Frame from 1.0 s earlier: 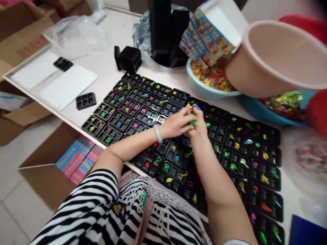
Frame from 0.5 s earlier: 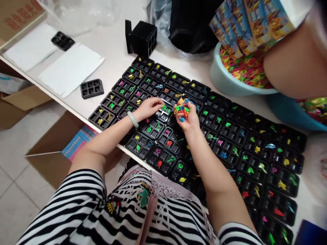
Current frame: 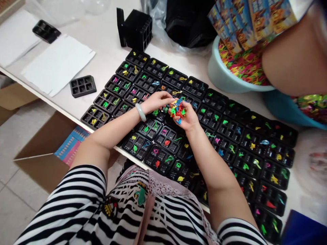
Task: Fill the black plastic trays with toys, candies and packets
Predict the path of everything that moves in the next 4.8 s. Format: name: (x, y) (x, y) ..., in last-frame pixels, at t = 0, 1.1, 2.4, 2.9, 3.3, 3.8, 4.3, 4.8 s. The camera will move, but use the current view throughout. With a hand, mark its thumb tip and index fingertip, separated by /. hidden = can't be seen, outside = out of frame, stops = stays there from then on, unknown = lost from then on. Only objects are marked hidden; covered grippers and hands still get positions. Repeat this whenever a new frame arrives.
handful of colorful plastic toys: (177, 111) (187, 116) (197, 113) (196, 110) (199, 108) (191, 105) (190, 104) (194, 111)
left hand: (173, 101)/(171, 102) (184, 101)/(184, 99) (189, 102)/(191, 103) (196, 100)/(196, 98) (193, 88)/(197, 88) (192, 96)/(191, 96) (177, 76)/(178, 75) (164, 68)/(164, 67)
right hand: (179, 100)/(174, 100) (188, 105)/(184, 106) (199, 102)/(195, 101) (195, 100)/(192, 101) (200, 98)/(197, 96) (190, 96)/(188, 98) (188, 94)/(185, 93) (192, 100)/(189, 100)

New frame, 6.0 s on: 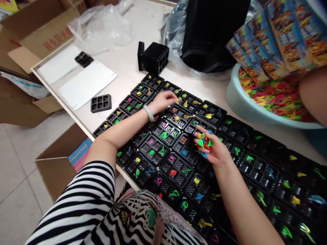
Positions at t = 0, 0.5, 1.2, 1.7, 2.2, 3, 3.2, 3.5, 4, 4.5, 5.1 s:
handful of colorful plastic toys: (203, 143) (206, 138) (220, 133) (212, 136) (234, 173) (291, 184) (294, 181) (283, 179) (267, 175) (287, 155) (287, 146)
left hand: (176, 101)/(174, 100) (160, 83)/(160, 83) (183, 101)/(180, 99) (179, 96)/(180, 94) (222, 145)/(233, 153) (247, 126)/(243, 128) (237, 132)/(240, 130) (234, 135)/(239, 130) (233, 153)/(233, 151) (248, 149)/(243, 146) (241, 148)/(236, 145)
right hand: (202, 133)/(197, 127) (206, 123)/(203, 122) (229, 123)/(227, 123) (220, 125)/(216, 125) (222, 166)/(223, 159) (291, 169)/(292, 171) (289, 170)/(290, 169) (275, 169)/(275, 165) (258, 173)/(256, 167) (275, 152)/(278, 146) (276, 139)/(274, 139)

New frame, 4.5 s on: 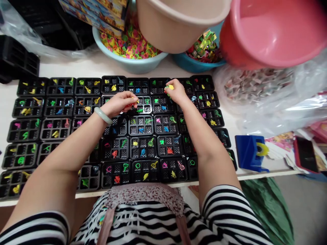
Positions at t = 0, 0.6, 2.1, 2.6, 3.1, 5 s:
left hand: (139, 100)/(136, 101) (137, 103)/(134, 103) (186, 180)/(181, 177) (196, 176)/(197, 170) (216, 165)/(212, 151) unknown
right hand: (165, 90)/(164, 85) (161, 81)/(161, 82) unknown

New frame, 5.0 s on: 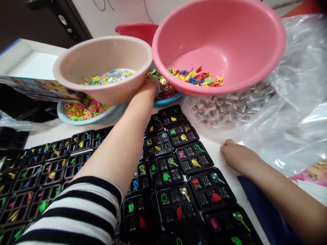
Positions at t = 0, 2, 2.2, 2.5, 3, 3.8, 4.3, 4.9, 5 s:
bunch of colorful candy packets: hidden (146, 118) (143, 151) (139, 174) (120, 180) (110, 180) (112, 185) (115, 183) (115, 183)
red candy packet: hidden hidden hidden hidden (157, 136) (152, 122) stops
right hand: (231, 151)/(225, 153) (228, 151)/(218, 154) unknown

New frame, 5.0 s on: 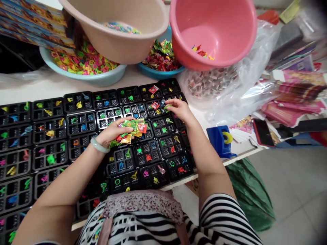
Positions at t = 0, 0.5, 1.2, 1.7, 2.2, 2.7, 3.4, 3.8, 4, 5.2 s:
bunch of colorful candy packets: (131, 131) (131, 132) (132, 131) (133, 128) (149, 127) (144, 130) (137, 131) (139, 133) (142, 137) (155, 166)
green candy packet: (168, 106) (164, 111) (165, 120) stops
yellow-green candy packet: hidden hidden hidden hidden hidden (183, 101) (185, 106) (183, 112) stops
red and white candy packet: hidden hidden hidden hidden hidden hidden hidden (191, 112) (192, 128) (194, 129)
left hand: (136, 131)/(135, 120) (138, 132)/(135, 121) (138, 130)/(135, 119) (140, 126)/(138, 117) (157, 125)/(153, 116) (152, 129)/(149, 119) (145, 129)/(142, 119) (147, 131)/(143, 121) (151, 134)/(148, 123) (168, 168)/(164, 151)
right hand: (166, 108)/(164, 103) (161, 110)/(162, 112) (171, 103)/(172, 105) (173, 81)/(170, 76) (157, 121)/(159, 119) (183, 100)/(183, 99) (185, 105)/(184, 99) (192, 113)/(188, 105) (195, 123)/(191, 117) (205, 148)/(201, 143)

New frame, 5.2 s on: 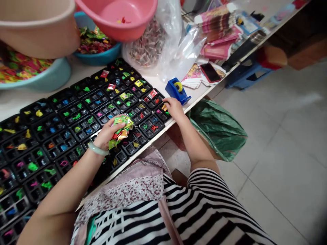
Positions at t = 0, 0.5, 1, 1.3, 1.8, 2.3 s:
bunch of colorful candy packets: (120, 129) (126, 137) (118, 133) (111, 133) (100, 138) (98, 147)
light green candy packet: hidden hidden (132, 122) (140, 109) stops
left hand: (129, 125)/(126, 117) (133, 134)/(131, 126) (125, 129)/(122, 122) (118, 128)/(114, 121) (106, 132)/(103, 124) (105, 142)/(102, 134)
right hand: (165, 105)/(160, 102) (129, 126)/(131, 125) (131, 125)/(135, 120) (138, 108)/(142, 108) (148, 116)/(149, 116) (133, 139)/(131, 137)

